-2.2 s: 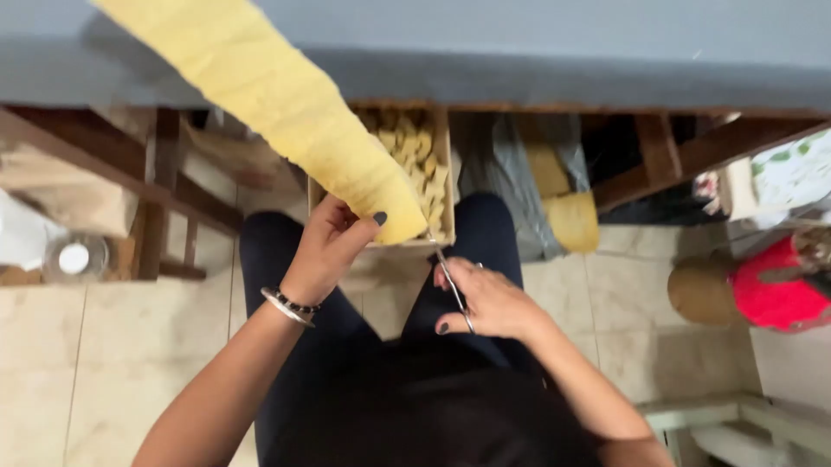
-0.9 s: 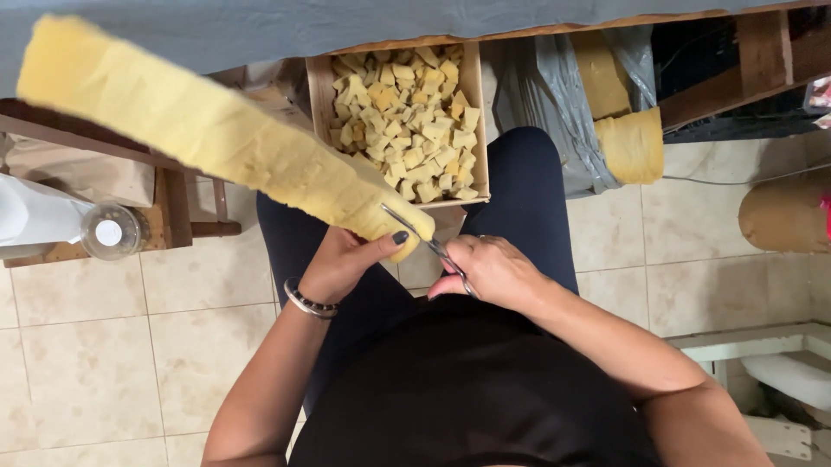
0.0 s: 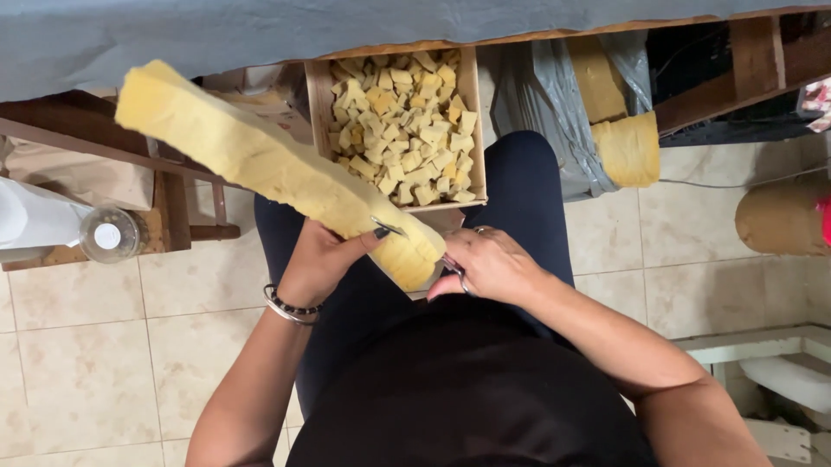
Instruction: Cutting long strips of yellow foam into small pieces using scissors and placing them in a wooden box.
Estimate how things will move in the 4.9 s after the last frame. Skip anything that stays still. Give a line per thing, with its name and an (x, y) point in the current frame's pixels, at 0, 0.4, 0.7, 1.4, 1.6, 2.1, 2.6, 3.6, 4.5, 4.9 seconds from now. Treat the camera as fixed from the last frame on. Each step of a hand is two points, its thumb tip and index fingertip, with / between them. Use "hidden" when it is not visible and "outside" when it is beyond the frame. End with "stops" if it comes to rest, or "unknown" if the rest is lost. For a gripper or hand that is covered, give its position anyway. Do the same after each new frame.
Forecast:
metal scissors: (441, 261) (435, 241) (444, 260) (416, 240) (409, 235) (405, 213) (421, 210) (417, 223) (431, 214) (400, 175)
wide yellow foam strip: (273, 162) (288, 155) (335, 174) (329, 175) (327, 174) (363, 198) (356, 191) (382, 223) (378, 217) (374, 207)
left hand: (383, 237)/(374, 209) (361, 216)/(352, 186) (385, 230)/(380, 207) (377, 227)/(357, 183) (344, 195)/(341, 169) (399, 212)/(396, 202) (355, 189)/(341, 163) (375, 203)/(366, 176) (357, 191)/(340, 165) (367, 177)/(362, 152)
right hand: (431, 299)/(453, 264) (438, 292)/(458, 265) (425, 321)/(428, 235) (440, 299)/(455, 260) (448, 318)/(458, 264) (429, 287)/(442, 256) (434, 292)/(449, 250) (432, 305)/(441, 241) (435, 286)/(449, 242) (423, 259)/(445, 224)

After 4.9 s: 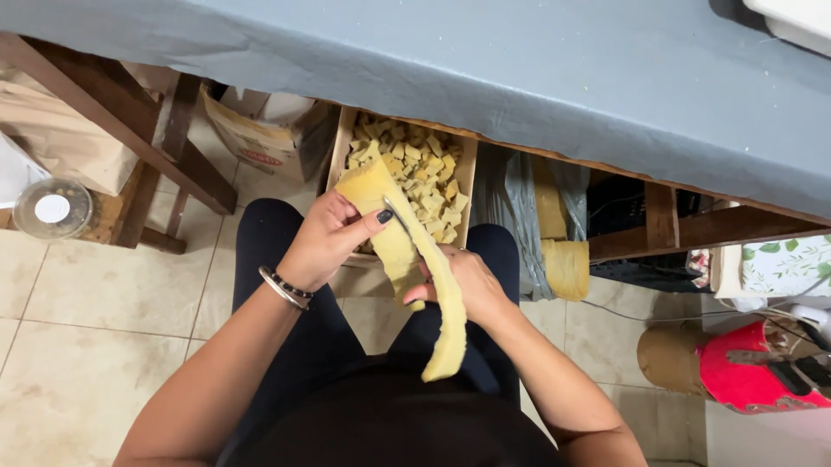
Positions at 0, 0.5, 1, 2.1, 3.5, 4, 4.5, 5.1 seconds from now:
metal scissors: (403, 226) (397, 213) (374, 151) (469, 261) (430, 302) (432, 294) (433, 291) (421, 290)
wide yellow foam strip: (390, 240) (383, 234) (384, 251) outside (149, 268) (309, 173) (252, 178) (319, 171)
narrow yellow foam strip: hidden hidden (424, 251) hidden (597, 55) stops
left hand: (395, 213)/(392, 193) (367, 178)/(367, 164) (379, 191)/(381, 181) unknown
right hand: (405, 304)/(428, 279) (401, 298)/(424, 271) (383, 269)/(412, 246) (452, 299)/(470, 297) (410, 348)/(424, 305) (415, 347)/(429, 304) (422, 353)/(433, 305) (410, 342)/(433, 318)

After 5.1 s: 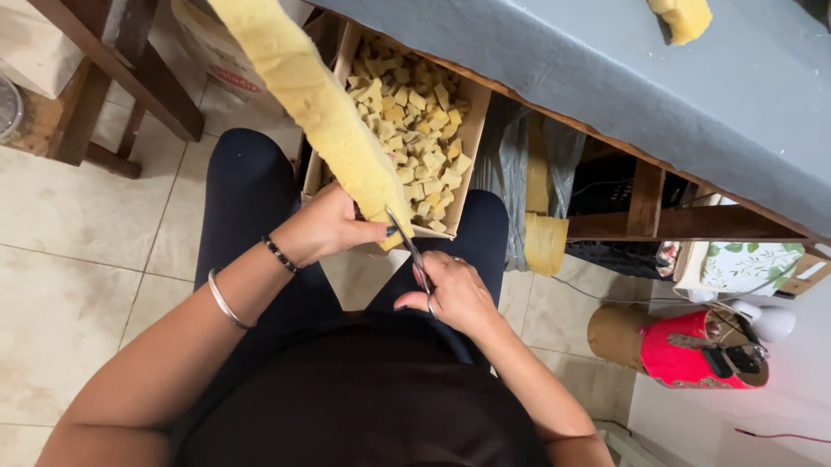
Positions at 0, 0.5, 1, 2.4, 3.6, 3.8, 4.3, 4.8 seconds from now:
metal scissors: (413, 252) (417, 249) (417, 267) (414, 247) (419, 242) (417, 227) (422, 230) (419, 210)
wide yellow foam strip: (318, 104) (329, 97) (321, 107) (348, 132) (366, 144) (371, 141) (376, 151) (386, 162)
left hand: (394, 222)/(396, 176) (407, 230)/(404, 178) (402, 250)/(399, 207) (399, 230)/(406, 197) (397, 205)/(406, 179) (401, 207)/(412, 173) (392, 189)/(400, 160) (408, 198)/(422, 169)
right hand: (397, 305)/(421, 282) (400, 301)/(421, 283) (399, 326)/(416, 279) (393, 304)/(418, 277) (400, 299)/(420, 260) (402, 292)/(426, 268) (414, 296)/(431, 259) (406, 274)/(434, 253)

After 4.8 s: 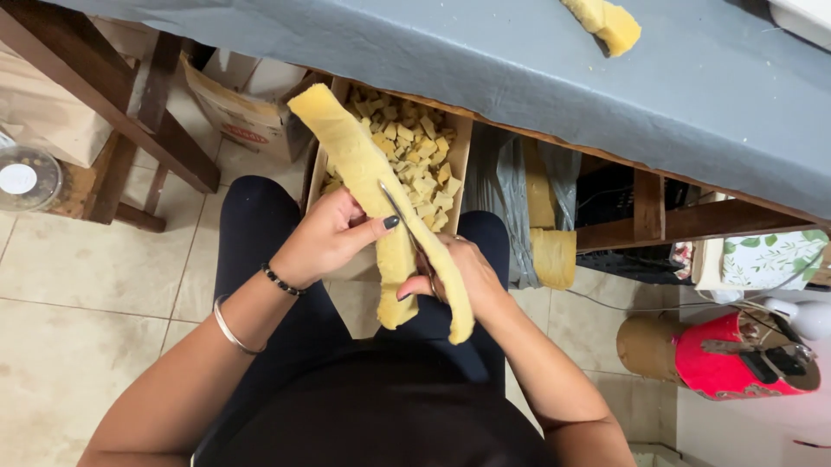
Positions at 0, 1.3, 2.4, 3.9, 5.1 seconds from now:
metal scissors: (409, 233) (393, 195) (394, 207) (471, 244) (462, 257)
wide yellow foam strip: (371, 192) (389, 213) (396, 235) outside outside
thin yellow foam strip: hidden hidden (449, 265) outside outside
left hand: (394, 223)/(405, 195) (387, 208)/(381, 170) (381, 194)/(377, 153) outside (523, 70)/(563, 45)
right hand: (401, 295)/(427, 272) (398, 285)/(421, 254) (393, 269)/(421, 242) (447, 276)/(453, 270) (433, 296)/(441, 281)

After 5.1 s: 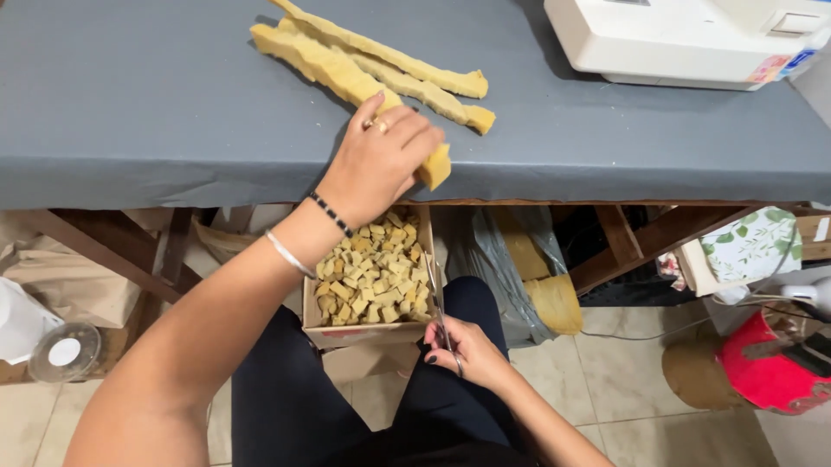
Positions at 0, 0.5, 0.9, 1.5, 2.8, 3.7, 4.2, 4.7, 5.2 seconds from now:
metal scissors: (440, 315) (410, 314) (415, 307) (409, 325) (398, 351) (405, 367) (396, 355) stops
wide yellow foam strip: (348, 82) (318, 245) (311, 257) (262, 296) (290, 260) (297, 280) (297, 272) (297, 271) (317, 281)
left hand: (422, 162)/(439, 141) (392, 344)/(405, 332) (366, 362)/(347, 345) (385, 369)/(374, 339) (378, 347)/(371, 319) (375, 341)/(364, 313) (374, 338)/(364, 300) (351, 316)/(341, 291) (364, 327)/(352, 290)
right hand: (423, 357)/(429, 342) (402, 373)/(406, 354) (390, 350)/(391, 334) (395, 375)/(389, 339) (399, 404)/(417, 379) (396, 416)/(411, 379) (394, 402)/(410, 378) (398, 400)/(412, 375) (396, 403)/(405, 366)

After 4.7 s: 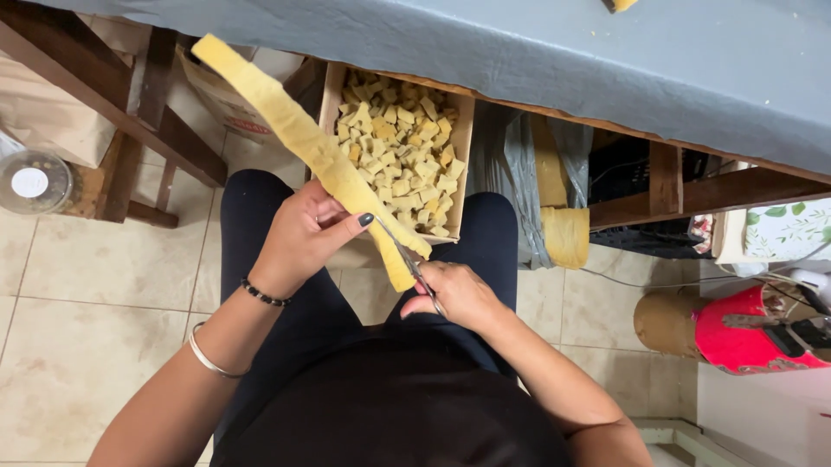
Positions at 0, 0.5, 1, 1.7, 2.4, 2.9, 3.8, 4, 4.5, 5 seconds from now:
metal scissors: (410, 263) (410, 259) (411, 253) (419, 275) (394, 218) (401, 241) (381, 207) (387, 203) (387, 220) (386, 203)
wide yellow foam strip: (314, 149) (337, 168) (355, 170) (358, 193) (366, 189) (370, 197) (389, 216) (390, 206) (404, 227) (410, 233)
left hand: (372, 219)/(362, 185) (386, 236)/(376, 187) (390, 234)/(370, 177) (389, 227)/(370, 172) (374, 207)/(349, 157) (373, 211)/(354, 160) (386, 222)/(374, 151) (382, 223)/(367, 161) (371, 206)/(347, 153) (377, 201)/(359, 140)
right hand: (405, 313)/(422, 289) (403, 317)/(416, 278) (408, 304)/(428, 281) (409, 322)/(419, 277) (410, 302)/(430, 273) (414, 320)/(425, 271) (400, 306)/(417, 266) (403, 294)/(425, 261) (408, 309)/(426, 263) (406, 292)/(431, 258)

